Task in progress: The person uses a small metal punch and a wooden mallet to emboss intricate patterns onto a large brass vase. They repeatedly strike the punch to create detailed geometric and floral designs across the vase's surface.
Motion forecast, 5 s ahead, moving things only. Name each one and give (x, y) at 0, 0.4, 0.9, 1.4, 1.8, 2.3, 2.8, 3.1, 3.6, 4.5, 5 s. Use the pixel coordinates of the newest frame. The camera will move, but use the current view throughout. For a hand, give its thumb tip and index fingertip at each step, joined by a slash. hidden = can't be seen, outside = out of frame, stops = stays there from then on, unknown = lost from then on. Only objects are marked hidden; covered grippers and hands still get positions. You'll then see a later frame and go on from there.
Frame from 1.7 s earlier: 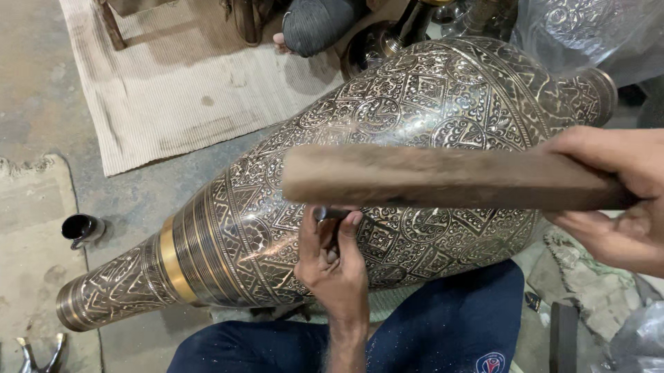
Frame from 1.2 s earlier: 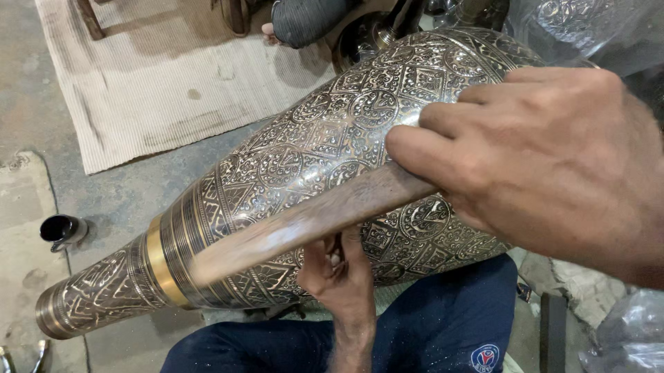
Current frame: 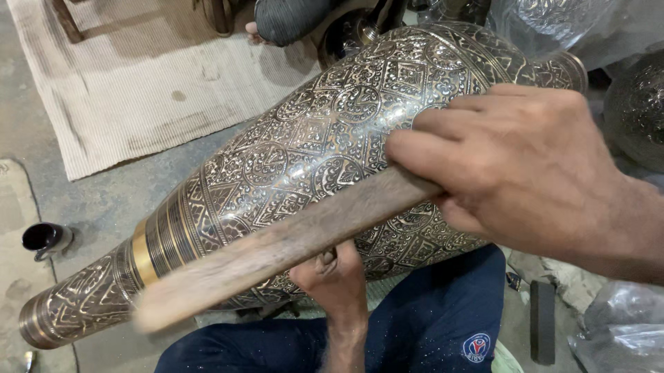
small metal punch: (327, 257) (327, 266) (332, 257) (334, 257) (335, 257) (337, 257) (339, 266) (341, 263) (326, 226) (273, 188) (480, 152)
wooden stick mallet: (332, 222) (313, 241) (393, 199) (316, 256) (325, 257) (422, 201) (342, 241) (372, 226) (401, 225) (519, 158) (548, 282)
left hand: (336, 222)/(335, 225) (336, 224)/(334, 219) (339, 230)/(332, 220) (344, 237)/(342, 230) (348, 236)/(336, 220) (346, 240)/(338, 226) (345, 235)/(341, 219) (352, 229)/(340, 213) (350, 233)/(341, 215) (296, 197)/(279, 177) (476, 169)/(484, 132)
right hand: (414, 178)/(405, 149) (416, 188)/(405, 156) (417, 175)/(425, 157) (431, 211)/(418, 176) (440, 210)/(430, 182) (449, 169)/(458, 159) (421, 190)/(429, 172) (423, 197)/(436, 174) (425, 184)/(451, 173) (529, 202)/(551, 184) (464, 281)/(474, 277)

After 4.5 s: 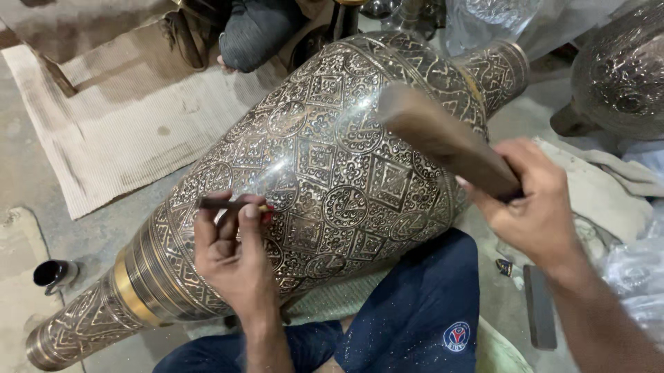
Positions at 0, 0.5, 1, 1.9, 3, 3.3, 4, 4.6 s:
small metal punch: (226, 205) (414, 146) (422, 139) (418, 140) (429, 146) (424, 149) (425, 147) (420, 161)
wooden stick mallet: (454, 145) (537, 261) (564, 160) (639, 105) (506, 110) (484, 145) (510, 115) (473, 153)
left hand: (248, 211)/(231, 195) (414, 162)/(413, 127) (414, 159)/(424, 122) (418, 162)/(420, 124) (423, 164)/(427, 130) (420, 165)/(425, 130) (419, 166)/(426, 135) (423, 173)/(427, 148)
right hand: (472, 185)/(486, 166) (454, 270)/(463, 265) (559, 228)/(551, 207) (572, 162)/(593, 142) (544, 180)/(550, 159) (536, 187)/(546, 167) (531, 181)/(537, 158) (529, 192)/(535, 171)

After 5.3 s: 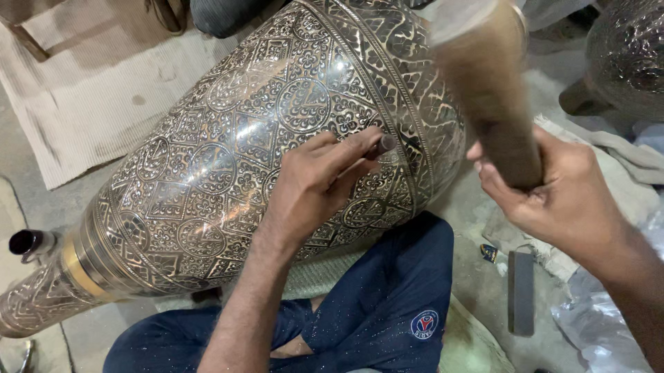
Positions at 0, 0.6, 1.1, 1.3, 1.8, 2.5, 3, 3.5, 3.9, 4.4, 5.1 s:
small metal punch: (381, 146) (377, 152) (376, 153) (376, 155) (375, 158) (372, 161) (373, 164) (373, 167) (372, 170) (328, 147) (249, 108)
wooden stick mallet: (492, 95) (430, 137) (448, 121) (457, 124) (420, 155) (501, 120) (407, 168) (504, 108) (519, 131) (404, 178) (498, 183)
left hand: (373, 165)/(383, 132) (372, 168)/(379, 146) (369, 170)/(374, 150) (366, 171)/(375, 151) (359, 176)/(377, 156) (362, 177)/(368, 158) (365, 182)/(370, 164) (362, 182)/(365, 162) (361, 184)/(369, 165) (354, 188)/(364, 173) (272, 130)/(261, 104)
right hand: (487, 177)/(492, 151) (482, 181)/(479, 152) (493, 182)/(489, 137) (491, 181)/(484, 139) (485, 187)/(470, 144) (476, 183)/(470, 137) (465, 178)/(450, 142) (465, 181)/(457, 143) (470, 188)/(465, 141) (473, 198)/(454, 156) (452, 229)/(461, 209)

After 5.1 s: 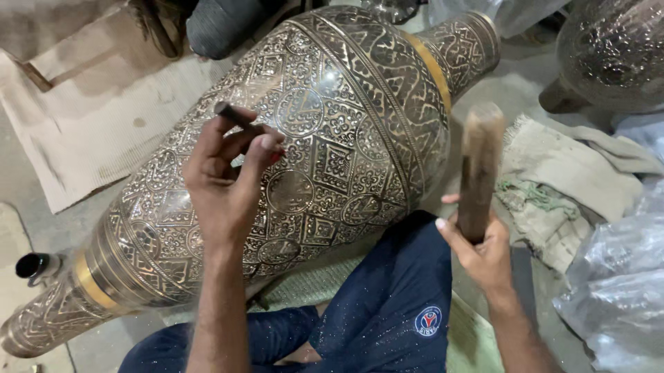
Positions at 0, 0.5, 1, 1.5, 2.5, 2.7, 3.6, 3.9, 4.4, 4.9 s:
small metal punch: (243, 122) (304, 104) (312, 104) (318, 117) (320, 120) (322, 122) (327, 130) (326, 131) (328, 135) (323, 146)
wooden stick mallet: (478, 176) (503, 173) (435, 45) (371, 87) (383, 26) (376, 48) (358, 98) (364, 81) (367, 83) (351, 119)
left hand: (265, 141)/(254, 118) (311, 123)/(301, 82) (304, 124)/(307, 87) (314, 133)/(315, 95) (316, 141)/(318, 111) (321, 145)/(319, 113) (319, 149)/(322, 122) (321, 149)/(324, 128) (321, 152)/(325, 129) (317, 153)/(323, 132)
right hand: (440, 223)/(447, 204) (463, 232)/(466, 214) (460, 113)/(457, 80) (437, 95)/(435, 71) (438, 107)/(431, 83) (434, 110)/(426, 84) (422, 118)/(420, 98) (438, 115)/(422, 88) (414, 115)/(411, 93) (424, 120)/(408, 92)

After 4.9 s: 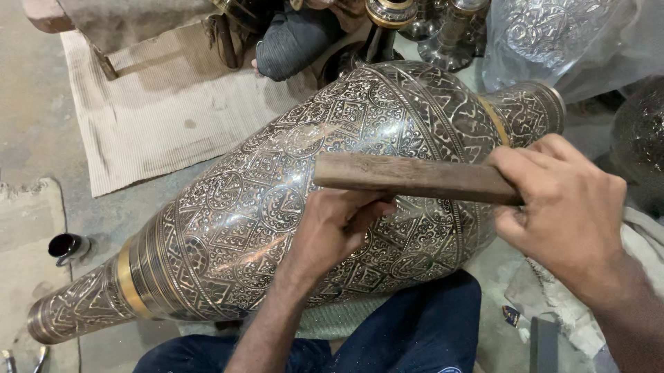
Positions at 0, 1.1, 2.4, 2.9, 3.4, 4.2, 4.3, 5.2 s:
small metal punch: (389, 198) (396, 194) hidden (301, 214) (353, 221) (349, 262) stops
wooden stick mallet: (423, 178) (482, 127) (423, 194) (538, 228) (546, 249) (375, 256) (394, 239) (346, 241)
left hand: (381, 203)/(393, 186) (385, 211)/(394, 190) (381, 218)/(392, 202) (318, 226)/(301, 202) (367, 226)/(353, 210) (363, 230)/(354, 214) stops
right hand: (501, 197)/(490, 167) (496, 208)/(493, 182) (509, 217)/(500, 190) (488, 265)/(499, 261) (502, 311)/(511, 295) (484, 286)/(473, 219) (512, 257)/(513, 242) (475, 259)/(470, 241)

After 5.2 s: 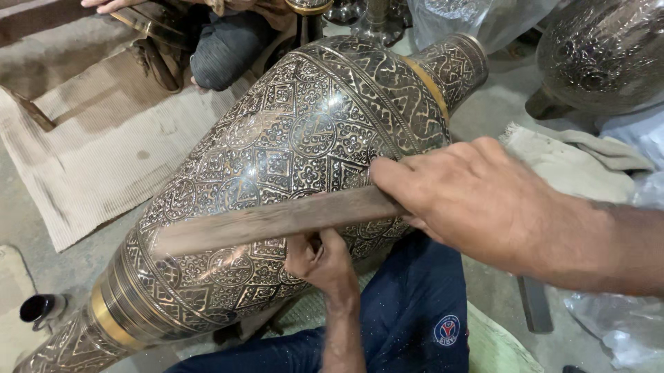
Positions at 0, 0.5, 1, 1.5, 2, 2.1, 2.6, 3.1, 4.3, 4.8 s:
small metal punch: (314, 240) (315, 243) (317, 241) (319, 244) (322, 249) (322, 249) (318, 213) (328, 243) (331, 249) (328, 217)
wooden stick mallet: (293, 219) (290, 226) (334, 216) (295, 228) (320, 229) (292, 233) (322, 237) (325, 219) (348, 223) (326, 243)
left hand: (319, 213)/(309, 194) (322, 218)/(310, 195) (328, 216)/(311, 201) (326, 219)/(317, 200) (334, 217)/(320, 202) (331, 216)/(319, 201) (339, 214)/(324, 204) (337, 213)/(329, 198) (342, 217)/(331, 204) (348, 221)/(335, 209)
right hand: (413, 203)/(405, 188) (404, 207)/(398, 182) (430, 191)/(430, 179) (410, 212)/(394, 183) (420, 195)/(414, 186) (417, 215)/(402, 187) (426, 201)/(418, 192) (439, 212)/(421, 189) (435, 195)/(435, 189) (436, 212)/(428, 198)

